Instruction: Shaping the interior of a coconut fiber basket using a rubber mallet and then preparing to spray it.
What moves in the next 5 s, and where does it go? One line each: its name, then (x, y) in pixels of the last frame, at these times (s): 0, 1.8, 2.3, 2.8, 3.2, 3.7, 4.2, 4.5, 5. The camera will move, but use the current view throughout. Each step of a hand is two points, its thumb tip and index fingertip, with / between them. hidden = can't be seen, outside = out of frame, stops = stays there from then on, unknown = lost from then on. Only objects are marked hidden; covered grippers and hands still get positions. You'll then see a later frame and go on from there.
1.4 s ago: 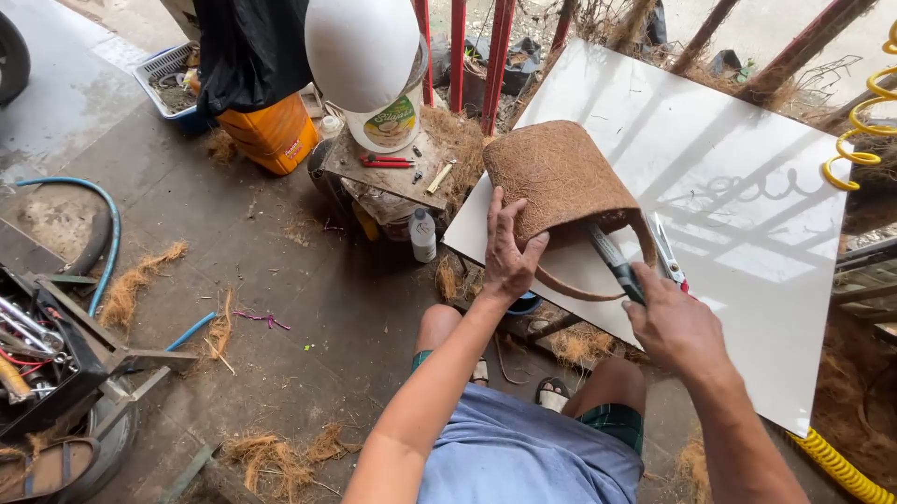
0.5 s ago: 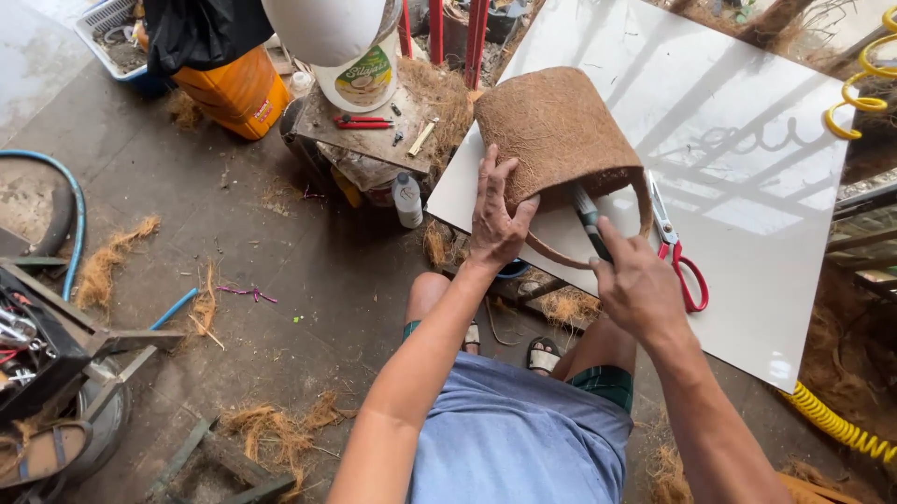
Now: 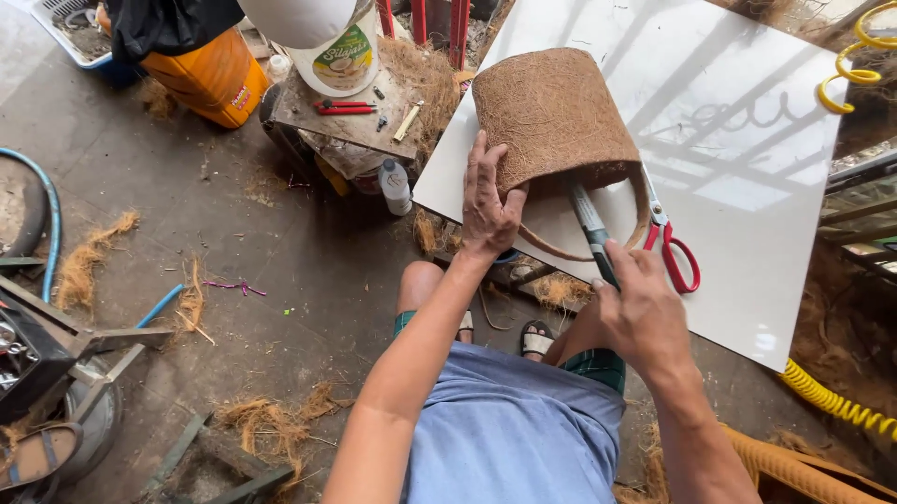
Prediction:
coconut fiber basket with handle: (558, 129) (542, 184) (542, 184) (523, 122) (544, 129) (551, 126) (566, 121) (562, 110) (570, 111)
rubber mallet with gray-green handle: (584, 209) (543, 243) (543, 243) (543, 243) (543, 243) (590, 195) (586, 197) (589, 183) (606, 176)
red-handled scissors: (663, 227) outside outside hidden hidden hidden hidden hidden hidden
right hand: (599, 285)/(609, 238) outside outside outside (581, 300)/(625, 255) (592, 273)/(612, 229) (594, 267)/(613, 223) (588, 246)/(606, 203) (598, 231)/(613, 188)

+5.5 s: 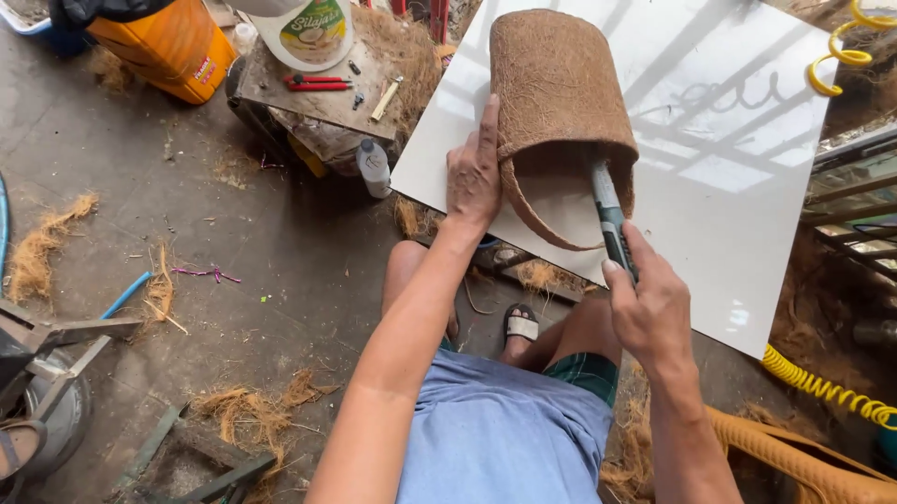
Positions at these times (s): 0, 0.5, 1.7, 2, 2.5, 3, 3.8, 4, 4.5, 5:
coconut fiber basket with handle: (561, 98) (559, 107) (553, 107) (557, 113) (552, 115) (556, 117) (564, 120) (564, 114) (565, 106) (546, 114)
rubber mallet with gray-green handle: (603, 188) (599, 221) (585, 165) (568, 150) (560, 161) (558, 198) (581, 220) (596, 220) (604, 213) (620, 257)
left hand: (489, 142)/(489, 95) (486, 142)/(489, 103) (514, 135)/(533, 73) (522, 134)/(527, 72) (514, 140)/(523, 74) (521, 137)/(525, 74) (546, 144)/(528, 80) (548, 149)/(527, 82) (514, 123)/(463, 102) (513, 119)/(485, 111)
right hand: (605, 257)/(621, 218) (606, 302)/(622, 259) (603, 238)/(607, 197) (577, 195)/(593, 158) (568, 221)/(583, 183) (575, 279)/(587, 238) (604, 308)/(614, 270) (614, 311)/(628, 273) (630, 307)/(642, 267) (632, 369)/(660, 312)

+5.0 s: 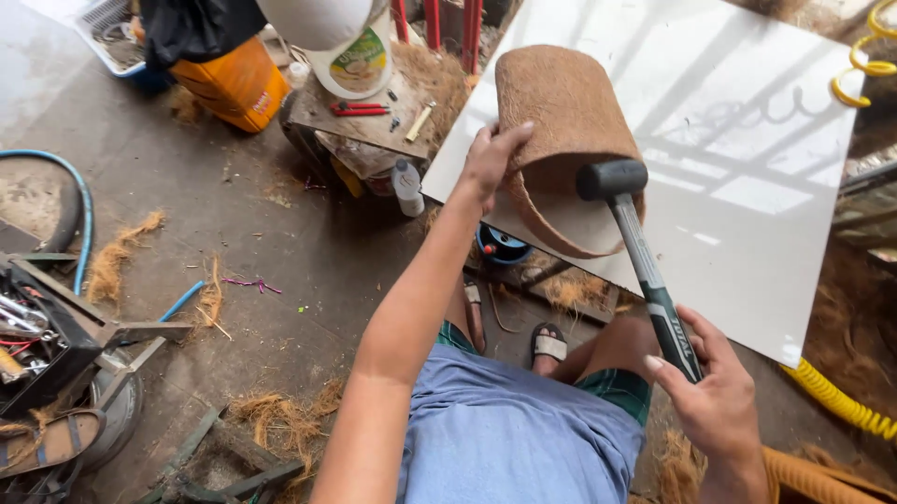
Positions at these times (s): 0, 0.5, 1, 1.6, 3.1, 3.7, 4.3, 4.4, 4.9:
rubber mallet with gray-green handle: (639, 253) (603, 225) (585, 218) (562, 167) (569, 203) (593, 215) (590, 159) (583, 155) (562, 186)
left hand: (531, 121)/(508, 120) (520, 201)/(503, 125) (498, 174)/(500, 125) (523, 190)/(489, 128) (507, 169)/(489, 129) (497, 188)/(495, 112) (531, 140)/(528, 84) (531, 140)/(525, 83) (527, 151)/(528, 89)
right hand: (650, 357)/(678, 303) (618, 311)/(633, 273) (624, 304)/(640, 268) (598, 227)/(615, 191) (634, 290)/(632, 258) (632, 312)/(644, 270) (586, 228)/(597, 187) (572, 215)/(586, 172) (569, 251)/(579, 206)

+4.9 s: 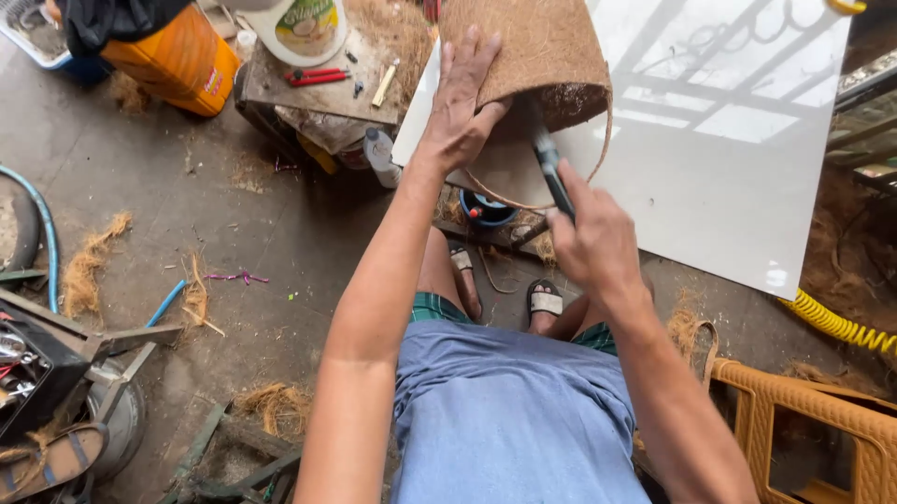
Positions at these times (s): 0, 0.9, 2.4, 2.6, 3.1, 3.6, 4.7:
coconut fiber basket with handle: (530, 63) (529, 43) (535, 199) (552, 175) (541, 208) (534, 220) (573, 248)
rubber mallet with gray-green handle: (541, 143) (557, 177) (660, 101) stops
left hand: (502, 105)/(495, 33) (509, 105)/(496, 33) (443, 148)/(481, 178) (399, 172)/(490, 157) (487, 216)/(453, 180) (496, 228)/(461, 183) (531, 265)/(506, 199)
right hand: (557, 212)/(563, 161) (591, 282)/(603, 229) (643, 179)/(632, 124) (643, 205)/(650, 173) (638, 195)/(652, 174) (661, 190)/(668, 199) (669, 232)/(671, 232)

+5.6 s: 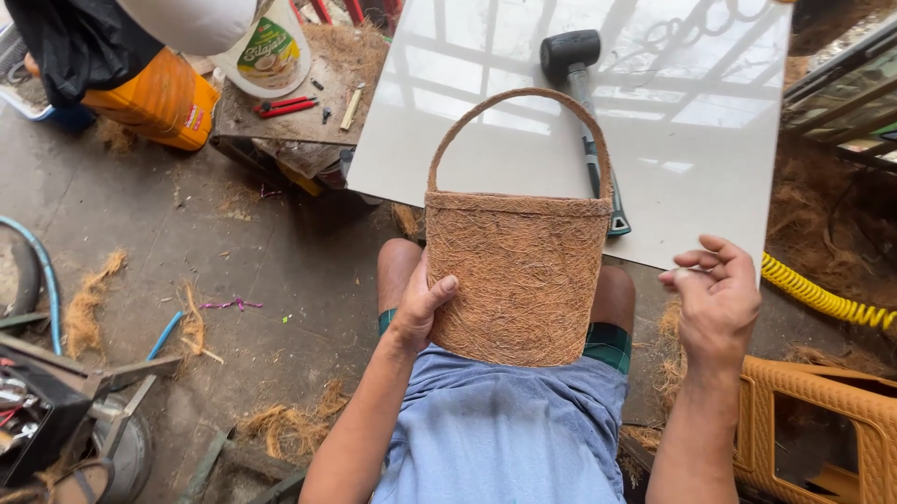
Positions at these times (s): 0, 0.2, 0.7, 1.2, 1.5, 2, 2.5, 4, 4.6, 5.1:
coconut fiber basket with handle: (514, 273) (519, 269) (513, 262) (445, 255) (394, 276) (379, 274) (374, 281) (379, 234) (392, 207) (399, 204)
left hand: (455, 281)/(457, 231) (473, 279)/(459, 229) (425, 253)/(446, 226) (367, 287)/(367, 254) (337, 324)/(328, 296) (310, 324)/(335, 293) (306, 328)/(338, 302) (308, 293)/(334, 251) (363, 270)/(298, 224) (390, 260)/(304, 212)
right hand: (679, 267)/(690, 258) (607, 295)/(612, 253) (578, 280)/(580, 248) (556, 289)/(544, 250) (497, 285)/(489, 246) (487, 287)/(482, 258) (475, 293)/(480, 271) (486, 321)/(490, 268) (521, 228)/(499, 214) (508, 231)/(484, 216)

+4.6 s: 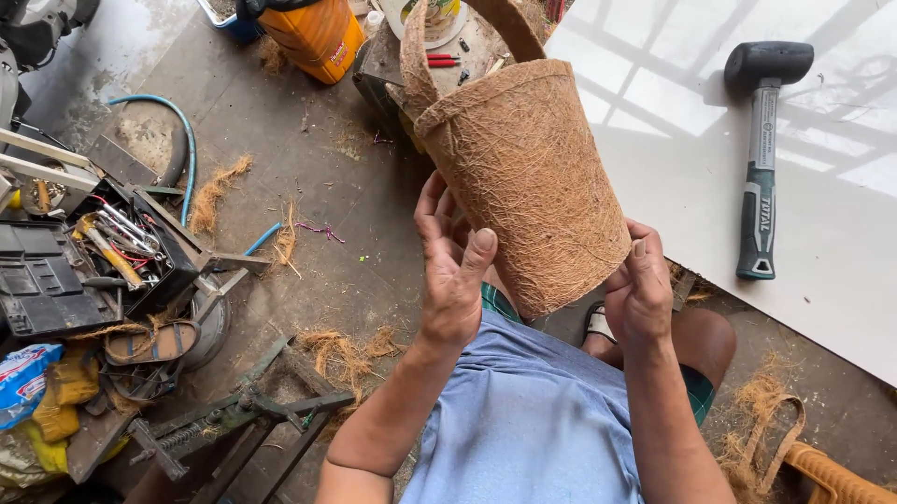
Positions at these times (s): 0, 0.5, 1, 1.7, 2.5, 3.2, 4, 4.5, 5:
coconut fiber basket with handle: (524, 182) (531, 181) (549, 184) (553, 188) (547, 192) (579, 250) (524, 335) (490, 323) (490, 326)
left hand: (489, 233)/(439, 172) (520, 231)/(447, 163) (517, 238)/(467, 161) (560, 260)/(474, 176) (538, 255)/(468, 178) (489, 269)/(509, 208) (466, 356)/(465, 306) (460, 300)/(468, 278) (477, 307)/(499, 283)
right hand: (644, 240)/(622, 220) (628, 240)/(605, 217) (640, 258)/(630, 221) (571, 260)/(570, 254) (635, 264)/(630, 266) (651, 311)/(657, 263) (592, 381)/(596, 337) (550, 342)/(546, 303) (542, 339)/(542, 305)

